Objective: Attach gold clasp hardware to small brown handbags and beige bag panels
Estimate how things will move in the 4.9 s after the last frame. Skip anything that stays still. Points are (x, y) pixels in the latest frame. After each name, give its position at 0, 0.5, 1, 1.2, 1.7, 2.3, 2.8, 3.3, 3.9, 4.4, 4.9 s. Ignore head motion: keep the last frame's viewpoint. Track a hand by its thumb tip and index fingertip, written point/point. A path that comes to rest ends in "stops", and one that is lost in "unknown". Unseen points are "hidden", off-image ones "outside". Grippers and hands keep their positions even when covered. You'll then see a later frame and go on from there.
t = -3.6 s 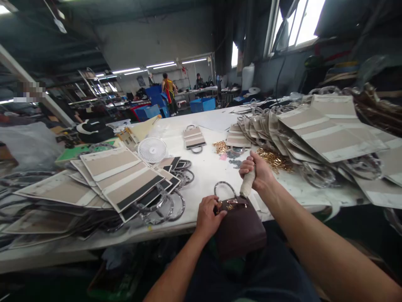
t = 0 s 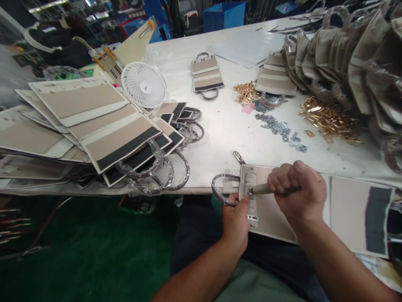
brown handbag panel with beige lining: (327, 210) (314, 215) (308, 221) (309, 216) (318, 222) (319, 220) (311, 214) (300, 218) (296, 215) (293, 218) (292, 222)
gray-handled hand tool: (267, 188) (255, 182) (247, 198) (247, 200) (265, 184) hidden hidden hidden hidden hidden hidden
left hand: (250, 196)/(246, 201) (249, 198)/(247, 201) (249, 197)/(247, 201) (249, 199)/(247, 201) (239, 208)/(235, 200) (249, 195)/(247, 174) (247, 194)/(248, 173) (245, 195)/(245, 173) (241, 184)/(244, 171) stops
right hand: (295, 164)/(299, 189) (236, 168)/(251, 191) (257, 179)/(273, 205) (257, 187)/(269, 211) (258, 180)/(254, 178) (255, 176)/(254, 179) (255, 178)/(254, 183) (269, 167)/(266, 167) (294, 142)/(292, 143) (287, 144)/(286, 149) (247, 173)/(247, 178)

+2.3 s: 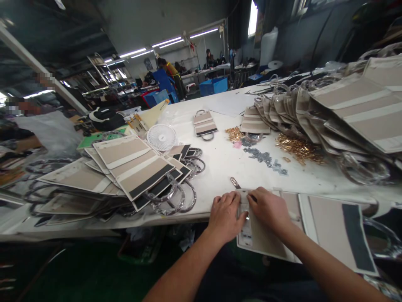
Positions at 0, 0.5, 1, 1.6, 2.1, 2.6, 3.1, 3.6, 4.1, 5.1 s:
brown handbag panel with beige lining: (305, 228) (298, 224) (292, 230) (286, 226) (284, 228) (284, 232) (285, 231) (292, 232) (295, 230) (287, 225)
gray-handled hand tool: hidden hidden hidden hidden hidden hidden hidden hidden (267, 185) (243, 181)
left hand: (246, 213)/(242, 195) (245, 213)/(243, 194) (244, 214)/(241, 194) (240, 205)/(240, 193) (241, 205)/(240, 194) (241, 206)/(240, 193) (241, 205)/(240, 194) (241, 194)/(238, 196) (243, 193)/(242, 193) (244, 193)/(242, 193)
right hand: (250, 196)/(250, 200) (250, 198)/(251, 204) (259, 187)/(258, 189) (277, 167)/(277, 168) (269, 169)/(270, 172) (242, 194)/(243, 198) (246, 195)/(247, 196) (246, 195)/(249, 196) (255, 168)/(259, 176) unknown

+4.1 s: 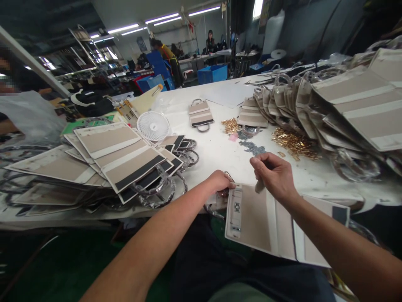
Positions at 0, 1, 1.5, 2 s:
brown handbag panel with beige lining: (284, 225) (280, 222) (281, 226) (277, 220)
gray-handled hand tool: (261, 181) (237, 176) (226, 174) (229, 176)

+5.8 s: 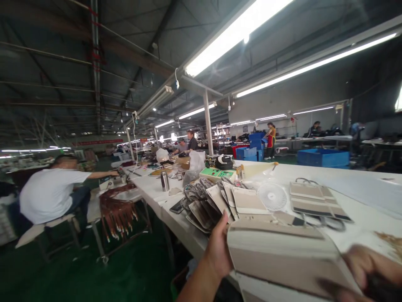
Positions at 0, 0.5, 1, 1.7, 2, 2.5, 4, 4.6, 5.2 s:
beige bag panel with black stripe: (289, 264) outside outside outside outside outside outside outside outside
left hand: (229, 212)/(256, 225) outside outside outside outside outside outside outside outside

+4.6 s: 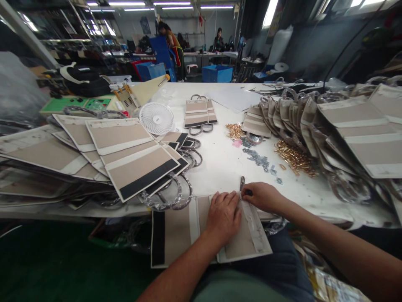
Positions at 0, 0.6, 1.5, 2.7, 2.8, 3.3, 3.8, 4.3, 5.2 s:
gray-handled hand tool: (248, 192) (272, 189) (254, 192) (251, 191) (253, 197) (247, 196) (252, 201) (262, 213) (260, 215)
left hand: (240, 211)/(241, 196) (242, 202)/(244, 199) (240, 195)/(234, 194) (242, 193)/(233, 197) (242, 194)/(234, 197) (242, 207)/(238, 198) (253, 264)/(257, 227) (252, 262)/(256, 224) (253, 260)/(254, 225)
right hand: (246, 197)/(244, 197) (271, 163)/(273, 176) (251, 175)/(254, 191) (252, 175)/(259, 194) (251, 177)/(258, 195) (244, 203)/(243, 200) (249, 208)/(246, 206) (259, 218)/(255, 217) (255, 218)/(253, 216)

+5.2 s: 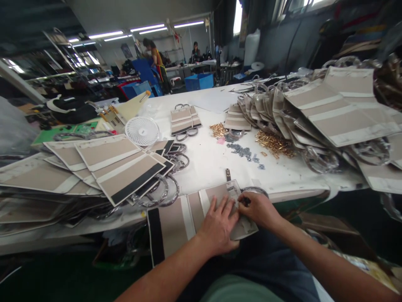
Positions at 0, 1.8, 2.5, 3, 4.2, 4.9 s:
gray-handled hand tool: (245, 201) (245, 197) (245, 198) (247, 198) (232, 195) (230, 202)
left hand: (241, 242)/(240, 211) (243, 251)/(242, 217) (242, 243)/(240, 210) stops
right hand: (241, 204)/(239, 203) (234, 204)/(237, 204) (238, 204)/(239, 206) (239, 202)/(241, 202) (226, 183)/(237, 196) (232, 181)/(239, 195)

